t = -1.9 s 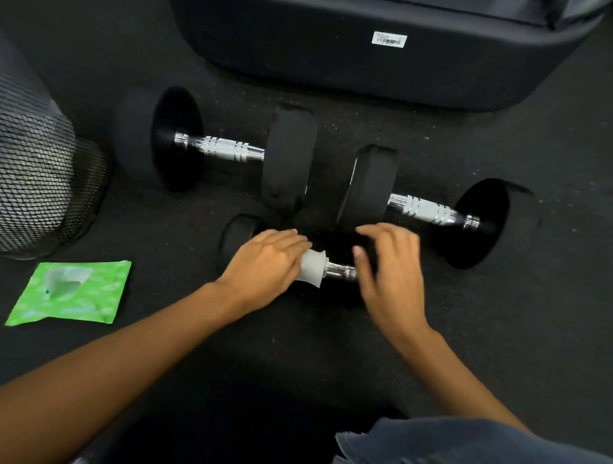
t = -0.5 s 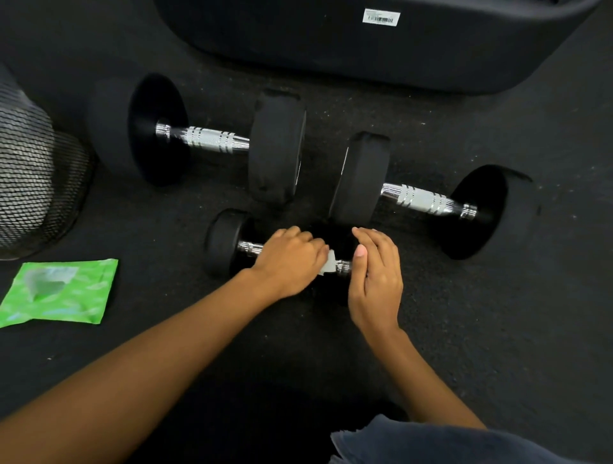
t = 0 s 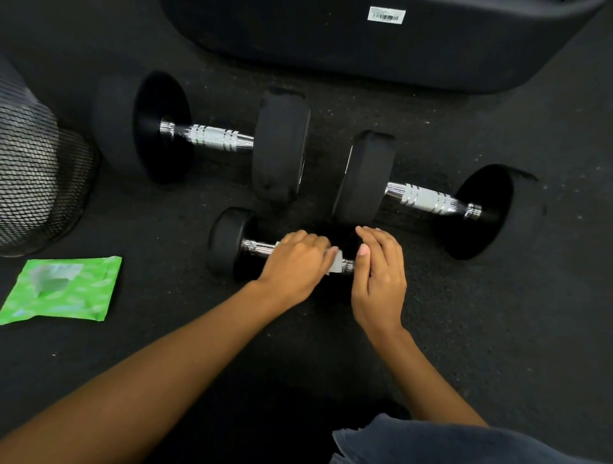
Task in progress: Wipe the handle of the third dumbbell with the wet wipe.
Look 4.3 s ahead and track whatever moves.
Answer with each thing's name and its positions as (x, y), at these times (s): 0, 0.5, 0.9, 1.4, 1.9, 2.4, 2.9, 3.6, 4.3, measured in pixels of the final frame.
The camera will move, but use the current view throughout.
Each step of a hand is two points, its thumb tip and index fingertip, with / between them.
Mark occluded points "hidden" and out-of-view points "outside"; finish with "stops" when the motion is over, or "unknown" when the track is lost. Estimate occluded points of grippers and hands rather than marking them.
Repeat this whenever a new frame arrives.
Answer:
white wet wipe: (333, 261) (342, 270) (327, 268) (341, 269) (340, 261) (341, 264) (342, 268) (335, 268) (327, 269)
left hand: (336, 248)/(321, 255) (340, 275)/(343, 257) (319, 263)/(320, 264) (338, 268)/(339, 255) (339, 237)/(326, 248) (349, 246)/(339, 252) (344, 258)/(343, 256) (334, 276)/(343, 264) (321, 265)/(324, 264)

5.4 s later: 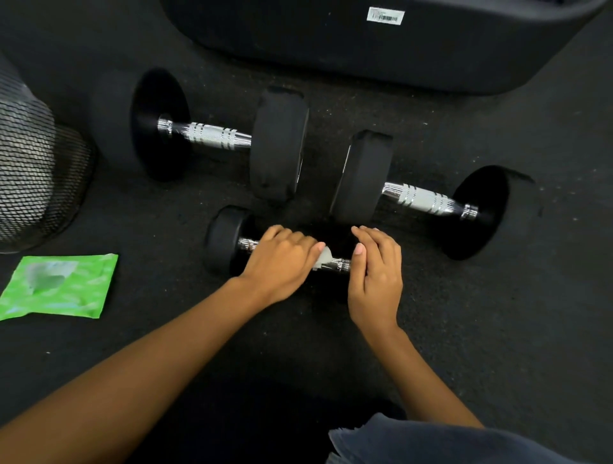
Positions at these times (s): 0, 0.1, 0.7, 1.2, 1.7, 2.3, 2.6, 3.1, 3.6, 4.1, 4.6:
white wet wipe: (322, 257) (331, 261) (332, 268) (330, 265) (324, 262) (322, 259) (339, 266) (335, 261) (327, 265) (316, 263) (322, 262)
left hand: (321, 244)/(306, 254) (329, 252)/(322, 253) (329, 275)/(336, 254) (318, 274)/(325, 259) (320, 272)/(325, 253) (320, 244)/(319, 247) (336, 253)/(337, 252) (331, 249)/(330, 249) (323, 270)/(327, 255) (309, 269)/(311, 257) (328, 255)/(332, 242)

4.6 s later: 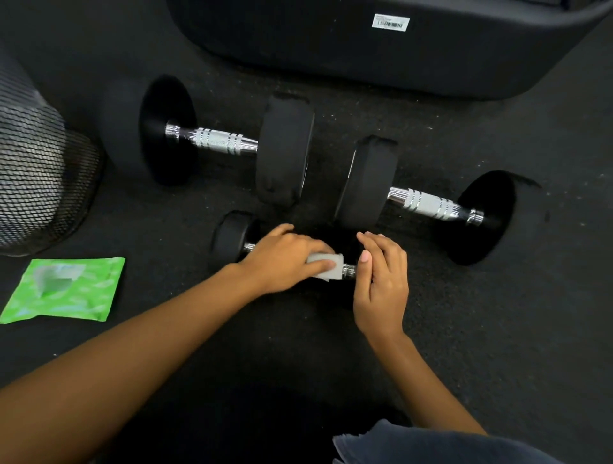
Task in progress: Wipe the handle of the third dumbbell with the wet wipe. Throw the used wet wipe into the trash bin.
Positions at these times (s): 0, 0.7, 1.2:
white wet wipe: (327, 267) (311, 263) (247, 170)
left hand: (333, 259)/(337, 247) (314, 263)/(327, 241) (267, 182)/(259, 136)
right hand: (369, 251)/(362, 233) (367, 249)/(361, 231) (259, 176)/(246, 175)

